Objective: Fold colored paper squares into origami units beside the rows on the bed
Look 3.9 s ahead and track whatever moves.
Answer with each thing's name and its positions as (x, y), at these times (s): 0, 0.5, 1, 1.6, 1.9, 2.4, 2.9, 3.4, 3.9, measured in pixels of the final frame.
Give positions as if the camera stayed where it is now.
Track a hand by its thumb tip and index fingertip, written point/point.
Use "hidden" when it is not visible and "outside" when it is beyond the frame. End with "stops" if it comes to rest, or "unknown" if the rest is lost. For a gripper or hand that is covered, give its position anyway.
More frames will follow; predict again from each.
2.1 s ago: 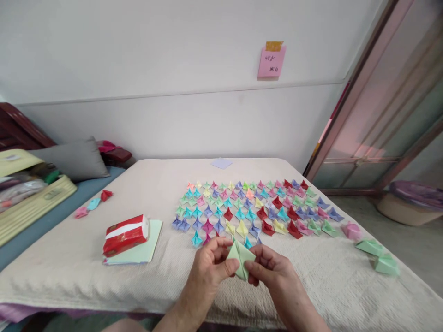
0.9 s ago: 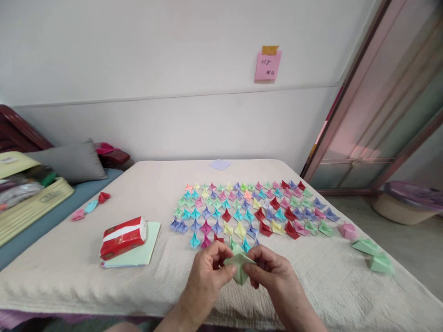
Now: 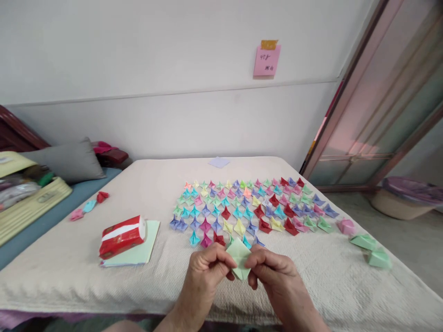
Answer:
light green origami paper: (239, 260) (237, 256) (235, 255) (238, 257) (242, 258) (240, 263) (239, 258) (238, 251) (237, 251)
left hand: (232, 262)/(237, 271) (238, 266)/(229, 261) (236, 263)/(225, 253) (239, 265)/(229, 256) (244, 268)/(235, 259) (241, 263)/(237, 273) (230, 250)/(233, 271) (233, 248)/(235, 255) (232, 250)/(233, 259)
right hand: (247, 264)/(248, 268) (246, 261)/(242, 259) (255, 250)/(247, 247) (246, 255)/(250, 270) (240, 265)/(244, 273) (238, 267)/(241, 280) (243, 254)/(251, 274) (243, 250)/(241, 256) (244, 250)/(249, 259)

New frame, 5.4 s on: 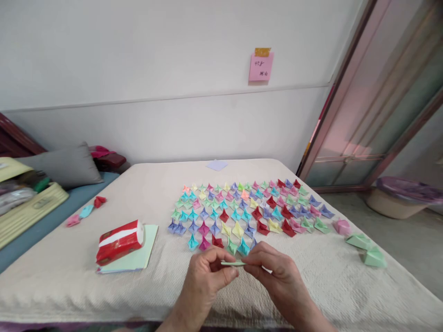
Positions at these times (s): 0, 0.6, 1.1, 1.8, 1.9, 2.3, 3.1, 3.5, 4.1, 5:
light green origami paper: (233, 264) (234, 267) (234, 264) (234, 260) (235, 260) (234, 264) (235, 278) (236, 273) (234, 263) (232, 275)
left hand: (239, 270)/(238, 264) (235, 263)/(230, 274) (241, 268)/(238, 279) (232, 261)/(234, 271) (232, 261)/(234, 272) (233, 263)/(234, 274) (234, 267)/(230, 269) (235, 267)/(233, 272) (238, 267)/(229, 272) (232, 265)/(229, 255)
right hand: (243, 262)/(241, 269) (243, 266)/(245, 278) (242, 265)/(251, 275) (246, 262)/(240, 262) (247, 262)/(241, 262) (241, 266)/(237, 271) (235, 269)/(239, 279) (237, 264)/(241, 274) (233, 265)/(243, 268) (233, 266)/(241, 267)

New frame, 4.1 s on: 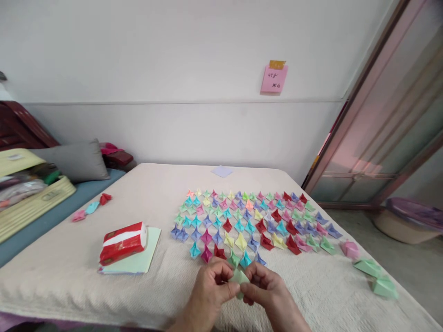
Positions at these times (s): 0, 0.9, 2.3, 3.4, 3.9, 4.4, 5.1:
light green origami paper: (239, 279) (237, 292) (240, 283) (235, 287) (241, 280) (241, 277) (241, 285)
left hand: (243, 284)/(234, 288) (237, 281)/(234, 270) (237, 285)/(236, 286) (235, 285)/(230, 284) (236, 285)/(237, 288) (237, 285)/(236, 279) (236, 281)/(232, 263)
right hand: (239, 282)/(248, 285) (238, 282)/(246, 284) (237, 282)/(245, 290) (237, 284)/(239, 288) (245, 290)/(244, 296) (246, 286)/(240, 289) (242, 287)/(250, 283)

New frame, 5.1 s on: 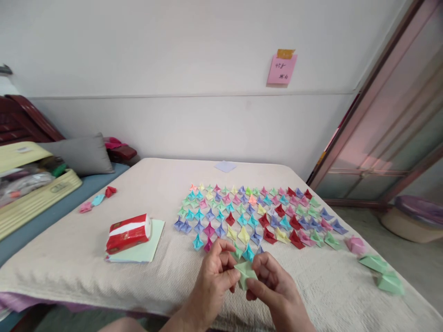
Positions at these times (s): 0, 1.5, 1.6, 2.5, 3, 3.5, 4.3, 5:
left hand: (240, 271)/(235, 254) (248, 273)/(247, 273) (245, 271)/(244, 274) (242, 274)/(244, 274) (238, 273)/(240, 278) (243, 272)/(235, 262) (240, 264)/(234, 280) (242, 271)/(243, 282)
right hand: (246, 276)/(254, 273) (247, 274)/(250, 284) (245, 273)/(248, 279) (247, 273)/(250, 277) (249, 278)/(250, 290) (252, 280)/(247, 270) (246, 275)/(252, 294) (250, 275)/(246, 275)

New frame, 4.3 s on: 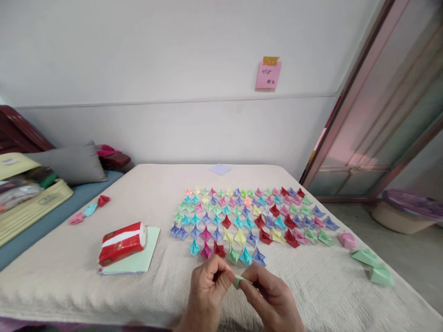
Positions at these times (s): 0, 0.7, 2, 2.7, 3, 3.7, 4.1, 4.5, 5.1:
light green origami paper: (237, 280) (237, 271) (241, 278) (241, 274) (240, 270) (235, 267) (233, 265) (237, 262) (234, 266)
left hand: (235, 268)/(229, 285) (237, 274)/(239, 286) (243, 279)/(242, 269) (240, 271)/(243, 274) (237, 268)/(238, 270) (229, 263)/(229, 268) (224, 258)/(222, 260) (221, 250)/(225, 249) (229, 264)/(228, 252)
right hand: (241, 279)/(248, 297) (245, 278)/(240, 278) (243, 269)/(240, 269) (250, 272)/(249, 282) (253, 268)/(253, 279) (247, 267)/(249, 279) (243, 267)/(245, 276) (250, 266)/(249, 276) (248, 273)/(244, 277)

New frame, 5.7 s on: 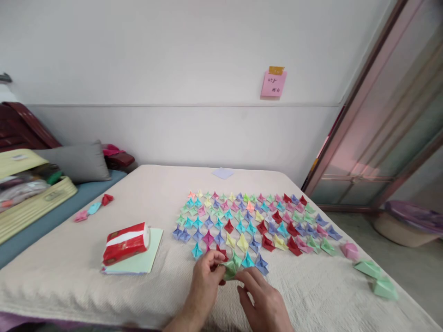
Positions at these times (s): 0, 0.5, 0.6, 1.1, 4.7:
light green origami paper: (233, 268) (232, 278) (241, 268) (272, 259) (271, 252)
left hand: (226, 266)/(228, 261) (228, 274)/(233, 274) (228, 268)/(232, 262) (225, 263)/(227, 263) (135, 261)/(132, 258)
right hand: (243, 285)/(234, 283) (242, 289)/(234, 296) (252, 278)/(247, 287) (284, 266)/(277, 270) (182, 309)/(175, 323)

